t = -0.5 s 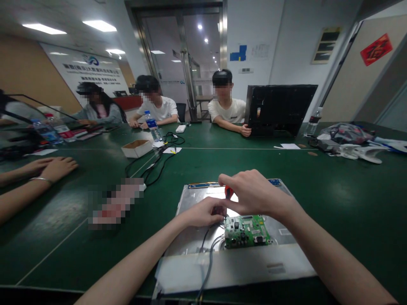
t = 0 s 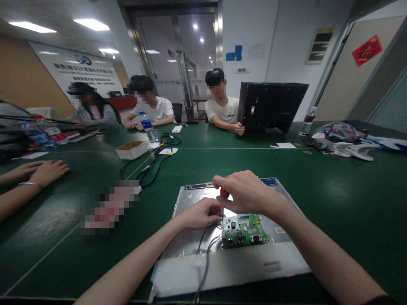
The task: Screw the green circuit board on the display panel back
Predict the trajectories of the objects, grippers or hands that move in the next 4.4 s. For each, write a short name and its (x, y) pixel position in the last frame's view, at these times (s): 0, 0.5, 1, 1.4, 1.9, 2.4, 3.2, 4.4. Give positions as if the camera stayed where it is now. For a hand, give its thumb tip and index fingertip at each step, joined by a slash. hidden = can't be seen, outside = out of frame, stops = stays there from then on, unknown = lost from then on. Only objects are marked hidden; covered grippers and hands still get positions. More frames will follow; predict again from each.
orange-handled screwdriver: (225, 195) (224, 194) (225, 193) (225, 192) (224, 190) (225, 190) (224, 191) (235, 179)
left hand: (220, 220)/(221, 217) (220, 220)/(222, 218) (220, 220)/(221, 218) (221, 220)/(222, 217) (221, 219)/(222, 220) (221, 218)/(223, 219) (221, 219)/(222, 220) (213, 198)/(213, 199)
right hand: (221, 197)/(221, 192) (217, 199)/(220, 191) (224, 198)/(219, 189) (222, 198)/(220, 191) (222, 192)/(220, 189) (223, 191)/(222, 189) (223, 194)/(220, 189) (231, 180)/(233, 176)

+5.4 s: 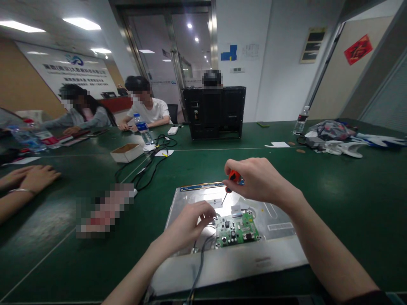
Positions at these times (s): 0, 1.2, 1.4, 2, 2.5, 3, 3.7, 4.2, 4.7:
orange-handled screwdriver: (232, 180) (231, 198) (231, 197) (231, 197) (231, 198) (228, 213) (222, 218) (219, 217) (218, 216)
left hand: (212, 218)/(214, 222) (212, 249)/(220, 250) (213, 250)/(221, 250) (214, 248)/(219, 250) (214, 246)/(220, 250) (214, 247)/(218, 249) (215, 247)/(219, 249) (214, 248)/(217, 250) (212, 248)/(215, 250)
right hand: (227, 182)/(231, 177) (227, 202)/(227, 198) (227, 202)/(227, 197) (228, 201)/(228, 197) (228, 204)/(228, 199) (226, 223)/(223, 217) (224, 229)/(222, 224) (219, 225)/(219, 221) (217, 223)/(217, 220)

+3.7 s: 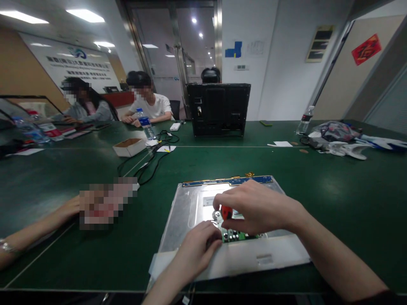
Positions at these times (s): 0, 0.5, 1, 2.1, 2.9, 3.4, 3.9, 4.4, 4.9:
right hand: (228, 224)/(226, 219) (223, 220)/(222, 216) (220, 218)/(220, 215) (222, 224)/(224, 216) (217, 227)/(220, 219) (223, 227)/(220, 219) (226, 225)/(222, 219) (225, 227)/(214, 217) (224, 224)/(217, 219)

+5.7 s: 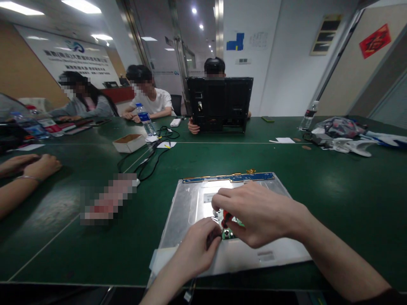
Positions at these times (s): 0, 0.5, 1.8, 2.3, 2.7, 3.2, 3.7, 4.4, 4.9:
right hand: (229, 227)/(222, 217) (228, 226)/(223, 221) (226, 222)/(222, 216) (223, 225)/(224, 216) (223, 225)/(222, 218) (229, 226)/(220, 221) (226, 220)/(223, 217) (227, 223)/(220, 218) (222, 222)/(220, 218)

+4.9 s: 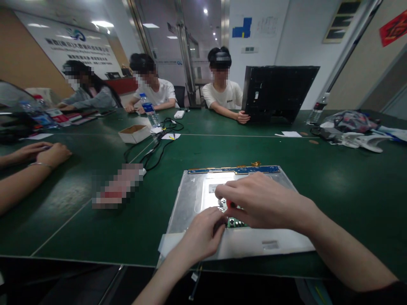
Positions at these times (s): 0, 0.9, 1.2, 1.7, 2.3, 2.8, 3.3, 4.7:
right hand: (229, 210)/(226, 206) (224, 208)/(230, 203) (227, 212)/(227, 206) (217, 210)/(226, 201) (225, 205)/(223, 198) (217, 207)/(226, 199) (226, 218)/(229, 205) (232, 216)/(227, 207)

